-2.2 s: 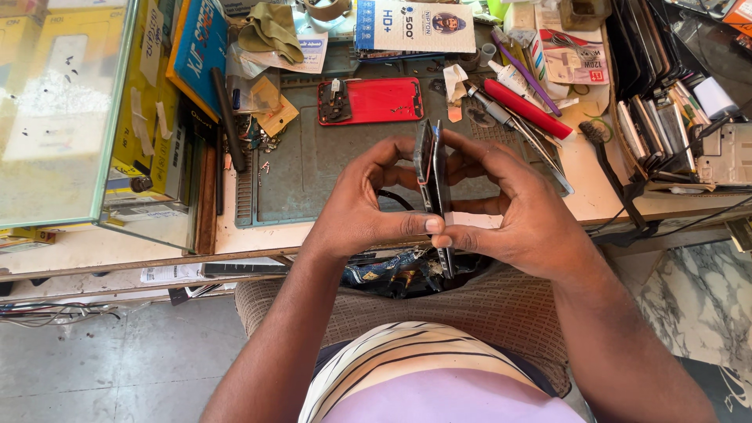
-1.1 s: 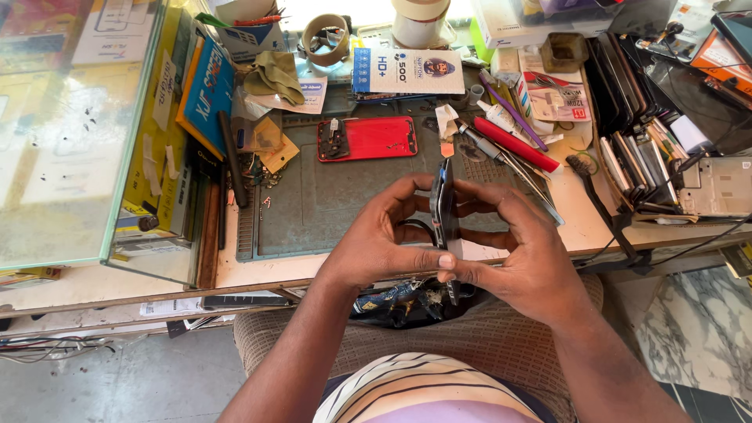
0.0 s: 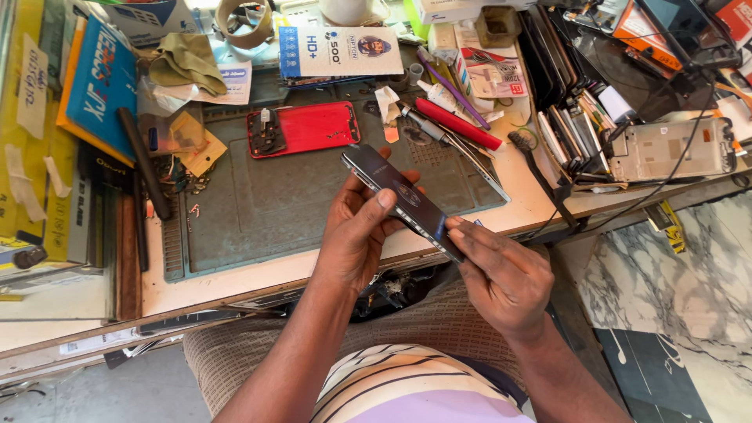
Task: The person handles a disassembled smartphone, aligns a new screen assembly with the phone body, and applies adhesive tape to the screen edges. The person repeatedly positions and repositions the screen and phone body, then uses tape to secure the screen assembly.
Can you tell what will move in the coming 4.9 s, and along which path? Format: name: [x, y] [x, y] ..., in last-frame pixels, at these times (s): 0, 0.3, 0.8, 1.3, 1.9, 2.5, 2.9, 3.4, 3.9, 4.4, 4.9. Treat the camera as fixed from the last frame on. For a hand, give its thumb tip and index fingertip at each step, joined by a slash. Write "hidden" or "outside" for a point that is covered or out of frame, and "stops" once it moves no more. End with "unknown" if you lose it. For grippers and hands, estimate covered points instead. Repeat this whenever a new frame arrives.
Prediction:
disassembled phone body: [399, 209] [417, 216] [437, 222] [427, 226] [417, 228] [444, 255] [470, 245] [473, 240] [482, 239] [495, 231] [501, 234]
phone screen assembly with flex cable: [405, 202] [421, 210] [442, 216] [432, 220] [422, 219] [450, 255] [470, 249] [473, 242] [482, 241] [495, 235] [501, 238]
left hand: [389, 193]/[390, 157] [412, 207]/[403, 162] [437, 232]/[416, 151] [417, 209]/[403, 162] [393, 205]/[399, 166] [440, 314]/[442, 158] [413, 245]/[427, 217] [416, 234]/[430, 217] [423, 238]/[439, 218] [439, 242]/[460, 212] [448, 244]/[469, 215]
right hand: [456, 253]/[454, 230] [453, 255]/[458, 223] [476, 254]/[470, 230] [463, 263]/[463, 231] [479, 266]/[483, 237] [516, 270]/[498, 243] [529, 267]/[546, 247] [530, 260]/[541, 236] [533, 254]/[546, 234] [532, 244]/[543, 227] [537, 247]/[551, 230]

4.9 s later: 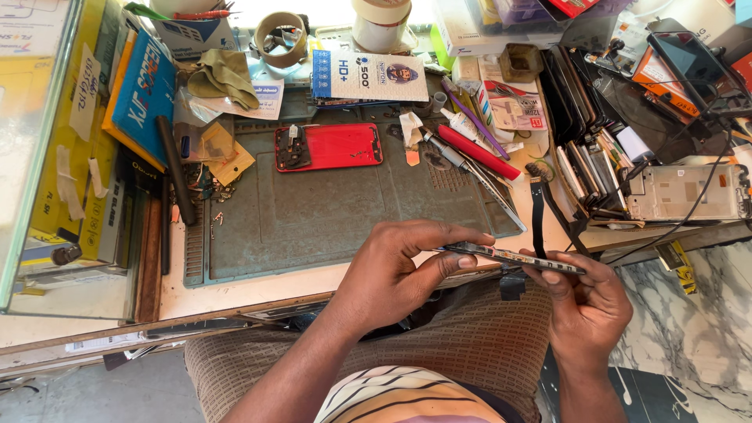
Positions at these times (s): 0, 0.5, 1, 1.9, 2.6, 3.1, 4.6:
disassembled phone body: [512, 257] [502, 247] [470, 255] [465, 245] [445, 230] [389, 215] [316, 217]
phone screen assembly with flex cable: [512, 261] [500, 255] [478, 255] [482, 243] [481, 230] [486, 237] [387, 80]
left hand: [464, 263]/[486, 237] [483, 261]/[488, 205] [484, 320]/[500, 175] [503, 247]/[459, 178] [483, 226]/[442, 157] [424, 201]/[381, 148] [293, 193]/[294, 154]
right hand: [546, 272]/[560, 256] [543, 277]/[547, 254] [497, 283]/[475, 267] [475, 294]/[453, 240] [482, 281]/[465, 232] [488, 284]/[467, 231] [408, 71]/[391, 72]

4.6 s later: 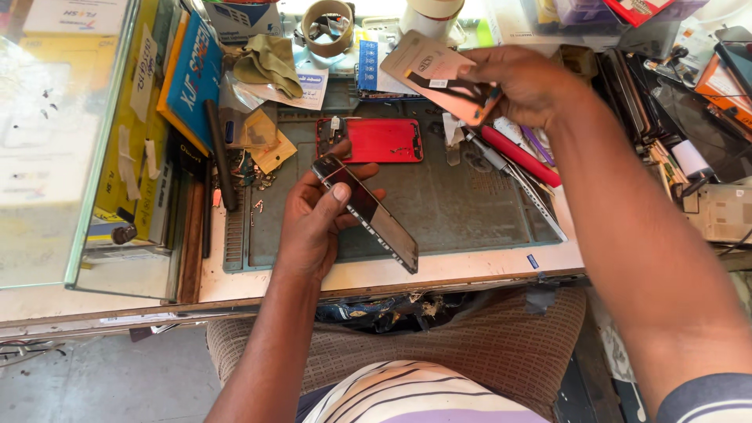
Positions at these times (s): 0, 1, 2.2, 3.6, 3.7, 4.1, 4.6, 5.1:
phone screen assembly with flex cable: [441, 76] [461, 114] [519, 245] [439, 239] [442, 237] [455, 235] [461, 244] [454, 239]
small blue backing film strip: hidden hidden [481, 285] [466, 301] [465, 302] [461, 311] [457, 324] [497, 306]
left hand: [344, 186]/[344, 147] [361, 234]/[334, 165] [443, 303]/[437, 237] [469, 279]/[470, 283] [471, 280]/[471, 286] [470, 285]/[469, 291] [470, 291]/[458, 310] [470, 291]/[470, 297]
right hand: [464, 69]/[445, 69] [490, 107]/[473, 95] [515, 264]/[514, 239] [484, 312]/[486, 297] [481, 317]/[481, 299] [482, 326]/[475, 310] [473, 326]/[476, 313] [477, 318]/[488, 310]

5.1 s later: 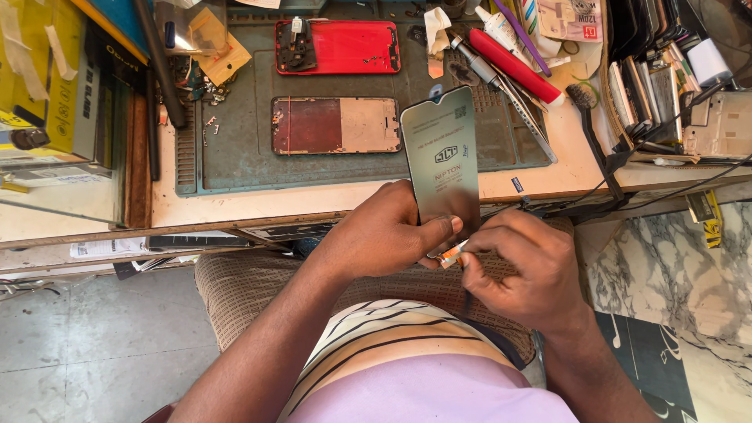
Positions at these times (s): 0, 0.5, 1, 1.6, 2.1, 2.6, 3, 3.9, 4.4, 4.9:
phone screen assembly with flex cable: [442, 166] [433, 159] [455, 161] [484, 174] [485, 174] [482, 175] [486, 175] [503, 192] [531, 213] [527, 198]
small blue backing film strip: [486, 240] [529, 222] hidden hidden hidden hidden hidden hidden hidden hidden
left hand: [458, 224]/[458, 231] [463, 210]/[468, 209] [491, 214]/[497, 224] [510, 226]/[515, 235] [504, 226]/[510, 234] [499, 228]/[503, 236] [482, 215]/[490, 227] [492, 268]/[505, 257] [489, 280]/[498, 243] [484, 269]/[483, 246]
right hand: [465, 253]/[477, 244] [523, 233]/[528, 228] [519, 258]/[518, 243] [526, 263]/[511, 251] [513, 261]/[506, 258] [509, 253]/[499, 247] [512, 251]/[501, 248] [509, 264]/[502, 263] [504, 272]/[501, 265] [501, 247]/[498, 241]

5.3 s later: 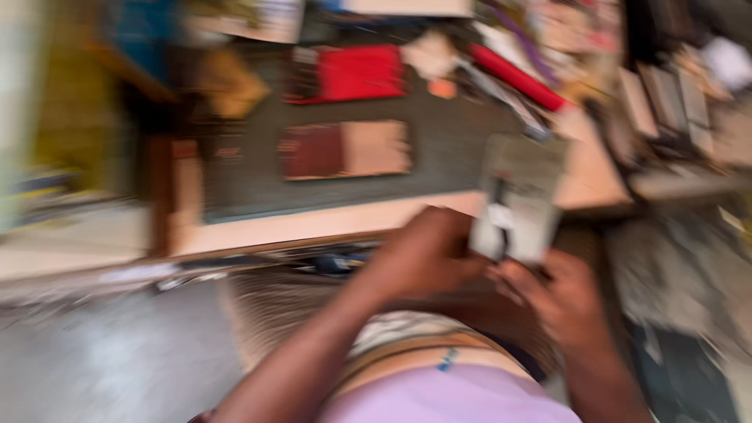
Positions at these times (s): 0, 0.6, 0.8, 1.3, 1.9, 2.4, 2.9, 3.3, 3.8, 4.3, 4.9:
phone screen assembly with flex cable: [521, 197] [483, 191] [483, 192] [492, 188] [502, 183] [512, 151] [455, 76] outside outside outside outside
left hand: [485, 270]/[480, 258] [472, 262]/[475, 250] [474, 262]/[477, 249] [480, 257]/[484, 244] [481, 261]/[486, 245] [474, 231]/[459, 216] [464, 210]/[443, 188] [449, 206]/[435, 197] [447, 204]/[433, 201] [447, 201]/[433, 200] [423, 190]/[362, 124]
right hand: [511, 270]/[502, 268] [508, 248]/[489, 261] [504, 250]/[488, 259] [507, 247]/[492, 252] [505, 253]/[491, 252] [472, 216]/[528, 134] [448, 143]/[500, 26] [420, 20]/outside [410, 16]/outside outside [429, 36]/[414, 4]

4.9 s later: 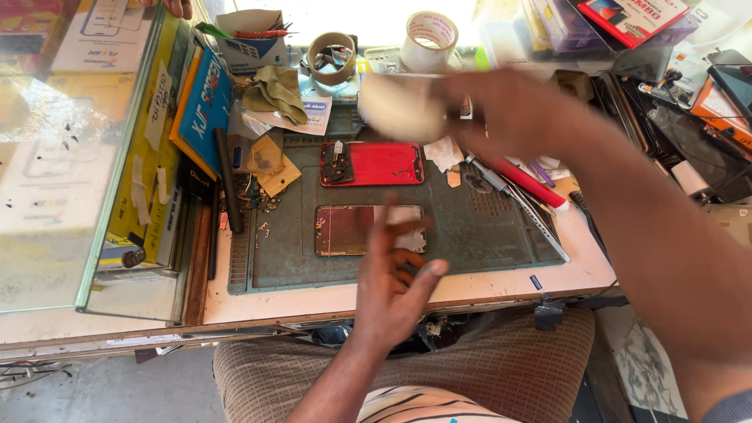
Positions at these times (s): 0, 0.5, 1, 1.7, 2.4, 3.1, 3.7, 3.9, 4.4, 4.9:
cream masking tape roll: [402, 108] [423, 105] [429, 16] [430, 30] [430, 30] [430, 30] [430, 30] [430, 30] [430, 30] hidden
thin red adhesive tape roll: hidden [407, 244] [450, 268] [446, 267] [487, 254] [469, 289] [478, 289] [476, 290] [481, 289] [461, 276]
left hand: [446, 267]/[391, 205] [446, 281]/[382, 198] [481, 316]/[432, 211] [472, 319]/[430, 211] [460, 306]/[445, 238] [456, 311]/[444, 317] [447, 313]/[457, 309] [448, 314]/[457, 307] [458, 316]/[471, 299] [455, 308]/[469, 268]
right hand: [450, 140]/[439, 116] [467, 148]/[460, 130] [438, 48]/[441, 17] [469, 189]/[475, 158] [511, 255]/[512, 246] [476, 297]/[467, 280] [500, 283]/[492, 267] [497, 283]/[490, 266] [499, 279]/[493, 261] [481, 308]/[494, 286]

